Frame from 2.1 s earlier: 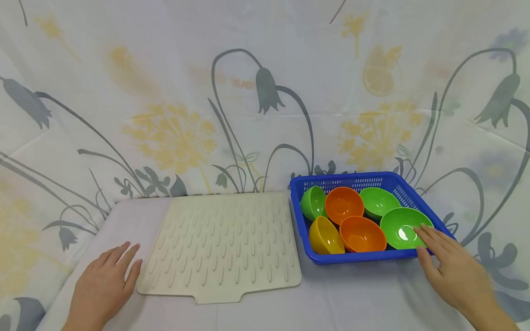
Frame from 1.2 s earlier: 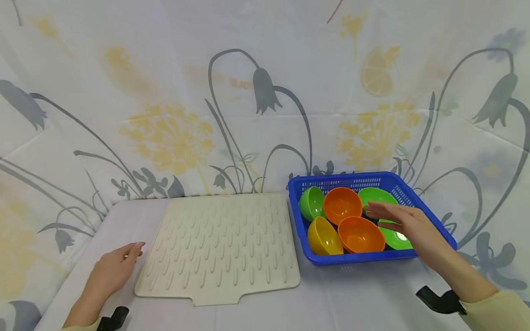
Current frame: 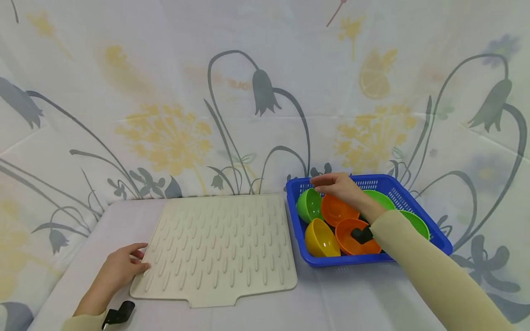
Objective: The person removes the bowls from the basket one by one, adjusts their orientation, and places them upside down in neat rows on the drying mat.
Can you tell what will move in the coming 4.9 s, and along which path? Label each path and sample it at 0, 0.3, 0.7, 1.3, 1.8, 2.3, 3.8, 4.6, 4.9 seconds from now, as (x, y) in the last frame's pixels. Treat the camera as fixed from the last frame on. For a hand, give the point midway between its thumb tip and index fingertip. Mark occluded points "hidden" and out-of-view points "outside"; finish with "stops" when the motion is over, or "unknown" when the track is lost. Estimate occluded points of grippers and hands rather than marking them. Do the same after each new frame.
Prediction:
small green plastic bowl: (309, 205) (309, 205) (310, 207) (311, 196) (313, 191) (322, 201) (295, 231) (278, 238) (276, 236)
left hand: (152, 253) (152, 253) (151, 254) (151, 253) (151, 253) (152, 254) (234, 238) (265, 236) (263, 235)
right hand: (315, 185) (312, 188) (311, 192) (316, 177) (320, 175) (327, 183) (306, 211) (291, 218) (292, 217)

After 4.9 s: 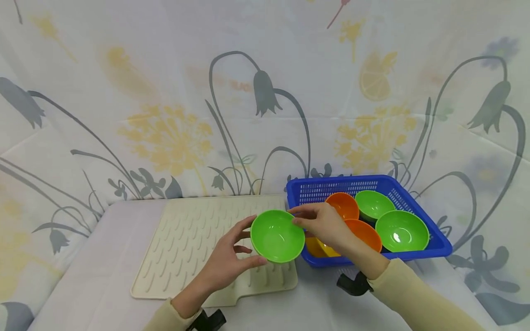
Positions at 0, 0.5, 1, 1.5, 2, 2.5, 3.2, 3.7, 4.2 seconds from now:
small green plastic bowl: (277, 236) (273, 233) (270, 234) (265, 233) (267, 240) (264, 241) (252, 237) (233, 233) (202, 221)
left hand: (264, 235) (257, 235) (255, 237) (254, 241) (257, 251) (251, 239) (245, 237) (226, 233) (201, 218)
right hand: (293, 217) (292, 218) (289, 221) (286, 222) (279, 228) (278, 229) (271, 228) (247, 228) (218, 218)

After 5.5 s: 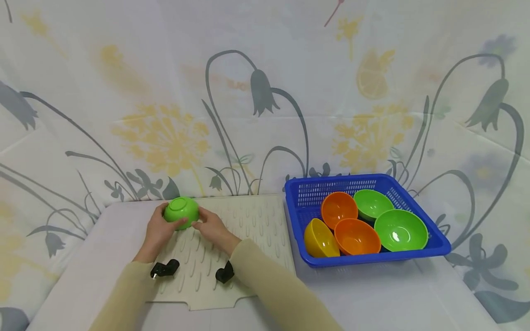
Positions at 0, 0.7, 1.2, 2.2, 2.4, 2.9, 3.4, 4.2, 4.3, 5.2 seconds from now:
yellow plastic bowl: (320, 239) (320, 239) (320, 239) (320, 239) (320, 239) (320, 241) (319, 240) (316, 219) (316, 215) (300, 222)
right hand: (198, 213) (200, 200) (213, 177) (306, 198) (307, 209) (312, 223) (312, 225) (320, 200) (322, 198) (310, 206)

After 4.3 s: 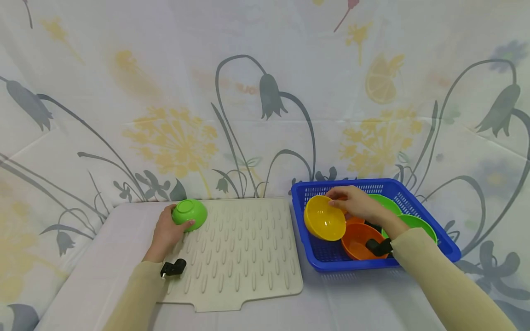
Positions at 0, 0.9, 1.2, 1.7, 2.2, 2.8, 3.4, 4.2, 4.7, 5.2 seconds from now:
yellow plastic bowl: (325, 218) (311, 225) (298, 229) (288, 233) (276, 238) (271, 243) (268, 240) (262, 239) (264, 239) (262, 234)
left hand: (187, 212) (187, 212) (184, 211) (212, 211) (253, 234) (260, 239) (257, 238) (253, 240) (256, 242) (251, 237)
right hand: (328, 202) (317, 210) (308, 215) (299, 218) (290, 222) (287, 226) (289, 226) (282, 223) stops

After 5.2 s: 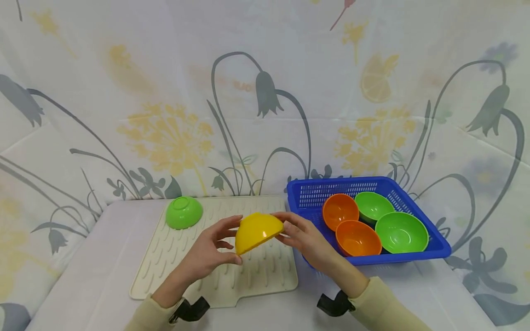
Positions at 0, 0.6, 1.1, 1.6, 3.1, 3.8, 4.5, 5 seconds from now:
yellow plastic bowl: (258, 232) (258, 238) (254, 234) (242, 225) (225, 212) stops
left hand: (247, 234) (251, 238) (246, 234) (237, 226) (220, 211) stops
right hand: (278, 219) (276, 220) (274, 221) (258, 220) (238, 208) (237, 210) (238, 192) (265, 170)

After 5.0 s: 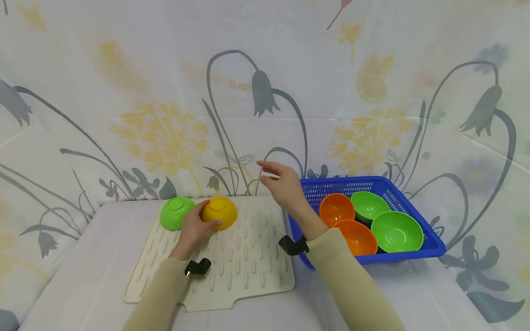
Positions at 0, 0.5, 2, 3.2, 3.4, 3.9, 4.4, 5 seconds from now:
orange plastic bowl: (337, 210) (337, 210) (337, 211) (313, 201) (308, 207) (296, 221) (282, 232) (269, 246)
left hand: (217, 210) (217, 210) (217, 210) (217, 210) (217, 210) (216, 208) (242, 225) (259, 242)
right hand: (261, 169) (322, 172) (341, 194) (324, 189) (318, 193) (306, 203) (293, 214) (282, 225)

